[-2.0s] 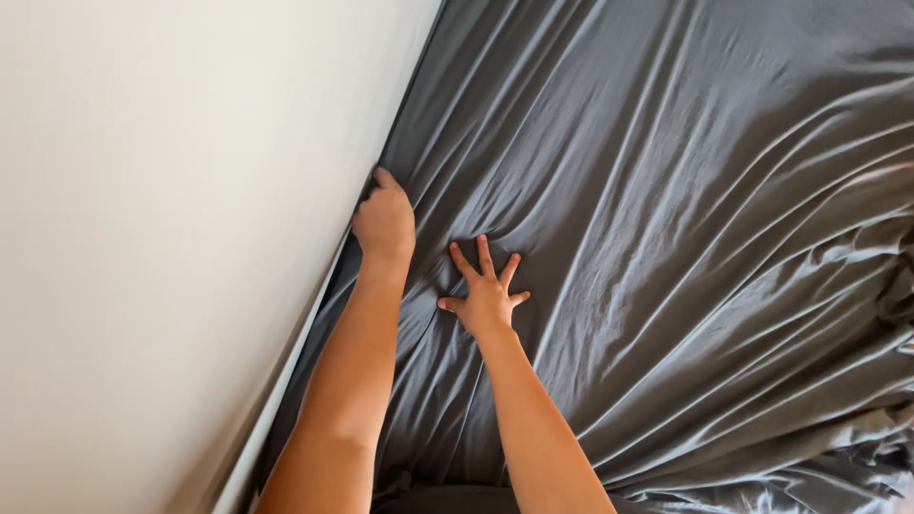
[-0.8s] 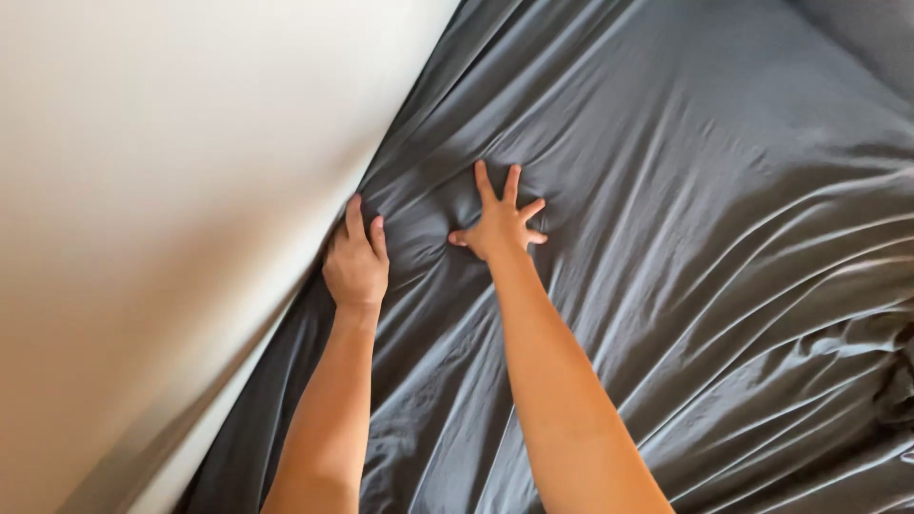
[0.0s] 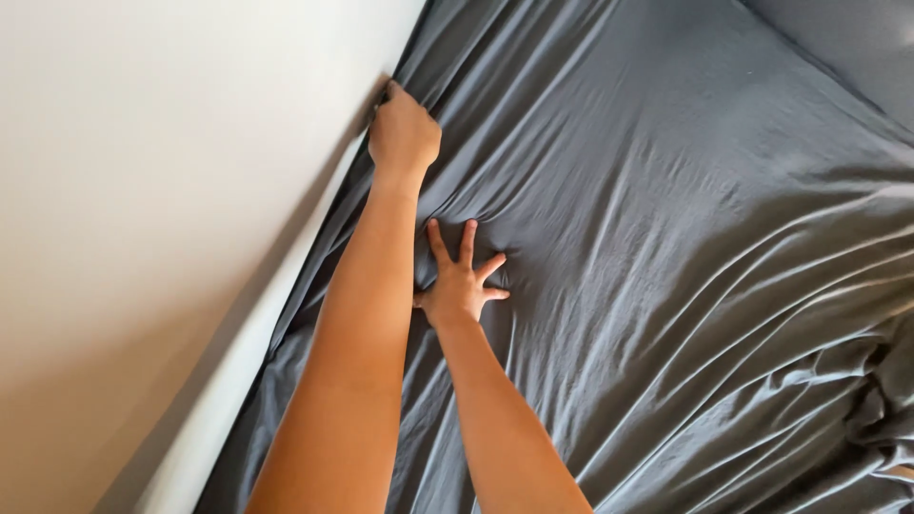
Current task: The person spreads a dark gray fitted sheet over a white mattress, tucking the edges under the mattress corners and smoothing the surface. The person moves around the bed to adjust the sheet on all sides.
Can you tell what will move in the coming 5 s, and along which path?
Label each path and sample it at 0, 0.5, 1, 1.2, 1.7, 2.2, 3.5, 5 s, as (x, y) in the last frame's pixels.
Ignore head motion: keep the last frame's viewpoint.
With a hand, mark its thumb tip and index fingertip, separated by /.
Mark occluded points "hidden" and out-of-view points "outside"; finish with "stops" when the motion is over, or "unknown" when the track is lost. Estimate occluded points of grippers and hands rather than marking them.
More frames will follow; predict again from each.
dark gray fitted sheet: (600, 300) (600, 285) (599, 278) (598, 278) (600, 266) (598, 278) (546, 421) (481, 477)
left hand: (416, 115)/(392, 95) (435, 110)/(404, 80) (440, 110)/(392, 85) (456, 111)/(393, 76) (402, 170)/(389, 128) (346, 254)/(336, 223) (296, 432)/(275, 393) outside
right hand: (413, 304)/(433, 223) (424, 273)/(425, 226) (437, 272)/(425, 220) (435, 272)/(425, 226) (403, 292)/(428, 212) (402, 293)/(425, 211) outside/(338, 455) outside

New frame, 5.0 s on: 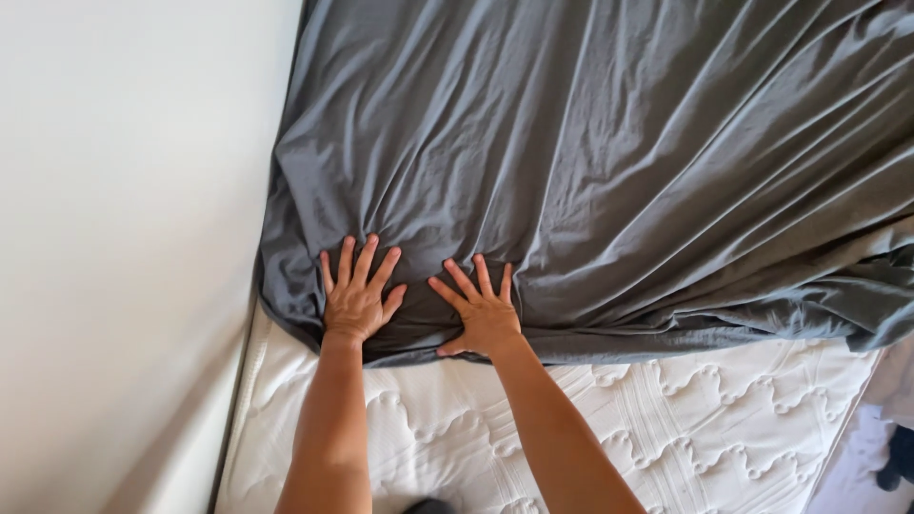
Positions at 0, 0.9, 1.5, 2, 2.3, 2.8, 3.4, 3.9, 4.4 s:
dark gray fitted sheet: (571, 164) (563, 207) (619, 248) (618, 349) (572, 420) (536, 455) (498, 486) (496, 467) (473, 502)
left hand: (403, 284)/(400, 249) (403, 290)/(396, 254) (422, 364)/(412, 348) (365, 398)/(370, 394) (269, 472)/(266, 450) (218, 485)/(225, 456) outside outside outside
right hand: (443, 356)/(434, 280) (434, 363)/(432, 281) (529, 373)/(543, 353) (443, 479)/(450, 474) outside outside outside outside outside

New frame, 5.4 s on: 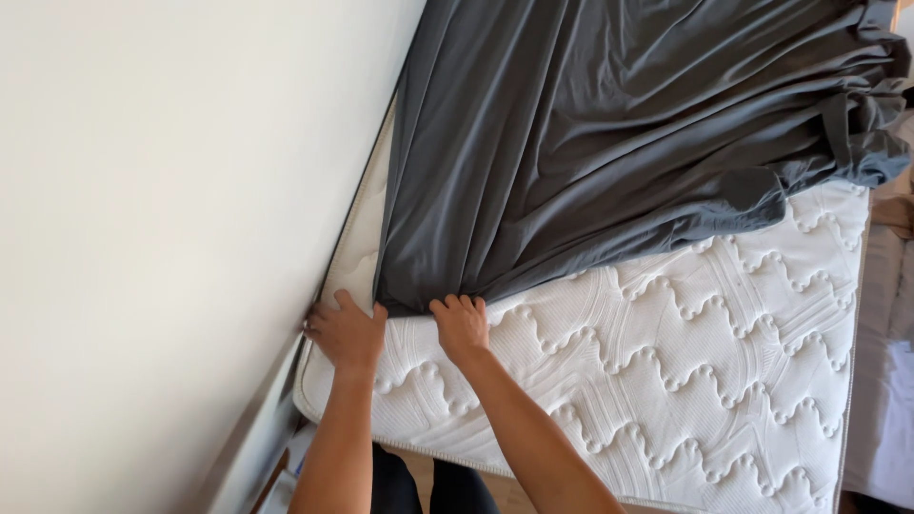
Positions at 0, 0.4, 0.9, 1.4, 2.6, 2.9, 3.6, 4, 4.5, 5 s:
dark gray fitted sheet: (607, 128) (607, 139) (614, 143) (593, 152) (572, 149) (572, 139) (587, 145) (600, 142) (575, 134) (577, 127)
left hand: (376, 310)/(339, 299) (377, 315)/(346, 304) (374, 316)/(351, 309) (339, 315)/(337, 283) (343, 341)/(328, 304) (349, 329)/(333, 304) (387, 266)/(349, 250) (398, 268)/(342, 245) (378, 281)/(351, 256) (372, 287)/(348, 256)
right hand: (440, 316)/(435, 312) (434, 323)/(431, 319) (437, 325)/(434, 322) (387, 313)/(384, 316) (347, 296)/(331, 286) (342, 294)/(327, 291) (353, 322)/(335, 313) (374, 356)/(367, 346) (385, 229)/(371, 202) (356, 212)/(358, 192)

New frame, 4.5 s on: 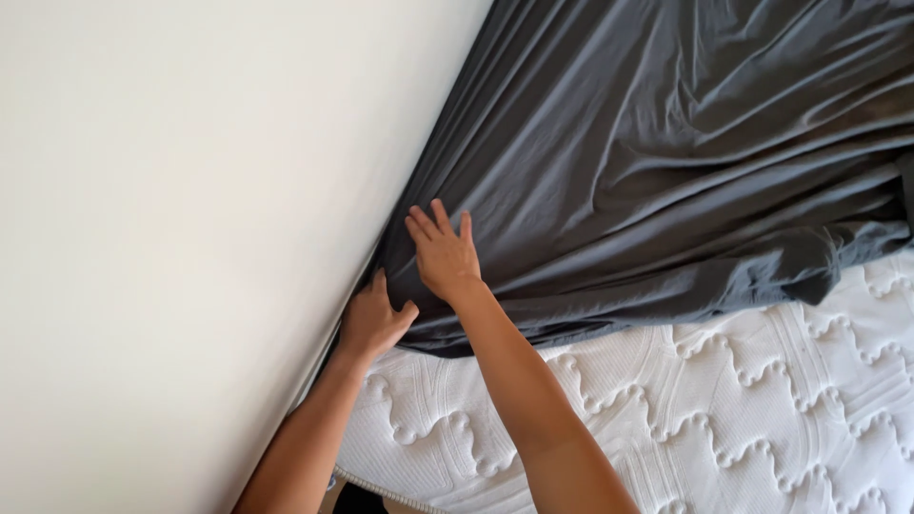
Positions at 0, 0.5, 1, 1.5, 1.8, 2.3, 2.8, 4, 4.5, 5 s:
dark gray fitted sheet: (650, 164) (650, 155) (665, 159) (662, 189) (610, 243) (595, 286) (615, 280) (583, 282) (572, 289) (578, 278)
left hand: (410, 308)/(381, 276) (403, 313)/(379, 276) (397, 318)/(371, 283) (416, 367)/(426, 361) (357, 397)/(356, 398) (336, 431)/(326, 405) (300, 481)/(312, 441) (308, 459)/(294, 456) (307, 450)/(309, 465) (306, 438)/(303, 406)
right hand: (424, 252)/(411, 220) (392, 229)/(396, 207) (471, 359)/(482, 319) (463, 402)/(458, 397) (464, 449)/(477, 432) outside outside (453, 450)/(448, 435) (432, 445)/(439, 447) (416, 449)/(424, 446)

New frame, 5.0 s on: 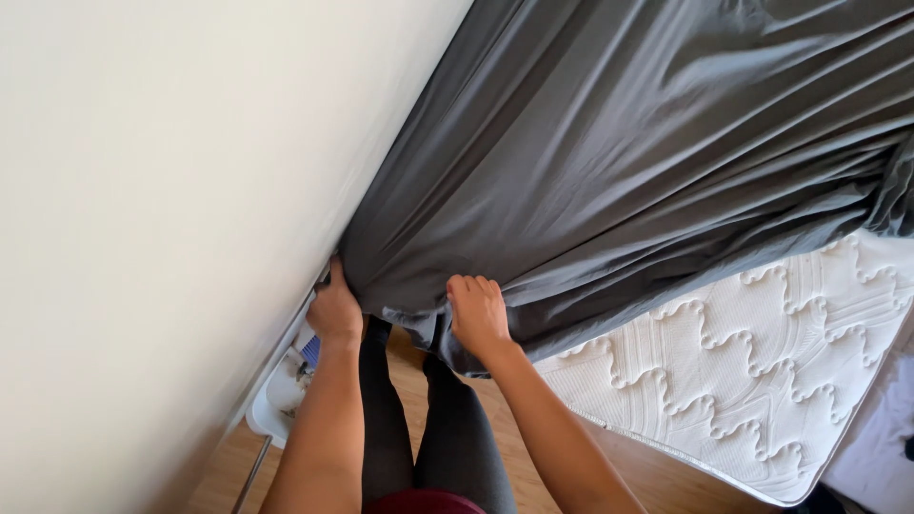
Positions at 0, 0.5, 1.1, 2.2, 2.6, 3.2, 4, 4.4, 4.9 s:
dark gray fitted sheet: (621, 157) (626, 137) (649, 125) (683, 186) (644, 238) (629, 233) (631, 211) (644, 210) (644, 201)
left hand: (337, 286)/(335, 259) (331, 260)/(334, 271) (326, 271)/(332, 278) (532, 361)/(518, 350) (543, 411)/(533, 398) (517, 436)/(517, 425) (495, 311)/(482, 297) (484, 311)/(486, 304) (499, 336)/(501, 342)
right hand: (445, 296)/(453, 294) (397, 176)/(404, 150) (390, 217)/(377, 182) (610, 326)/(609, 324) (606, 454)/(610, 413) (607, 439)/(592, 418) (577, 353)/(580, 328) (582, 351)/(580, 356) (582, 383)/(579, 384)

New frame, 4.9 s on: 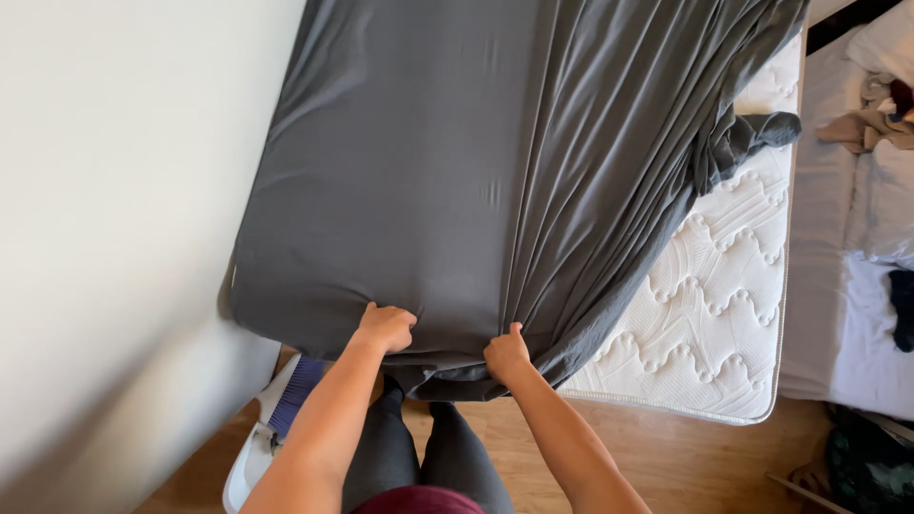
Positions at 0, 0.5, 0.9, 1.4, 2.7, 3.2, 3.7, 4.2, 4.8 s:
dark gray fitted sheet: (486, 178) (491, 170) (482, 172) (489, 171) (477, 180) (470, 180) (459, 184) (445, 181) (459, 186)
left hand: (397, 332)/(405, 338) (347, 301)/(342, 291) (340, 295)/(340, 293) (354, 305)/(353, 308) (218, 373)/(217, 345) (234, 365)/(234, 349) (219, 381)/(215, 354) (250, 340)/(226, 323) (266, 372)/(260, 352)
right hand: (497, 356)/(499, 359) (467, 321)/(467, 325) (471, 289)/(471, 291) (493, 305)/(483, 302) (360, 375)/(359, 339) (311, 305)/(318, 302) (268, 269)/(247, 242) (250, 252)/(240, 232) (249, 239)/(233, 230)

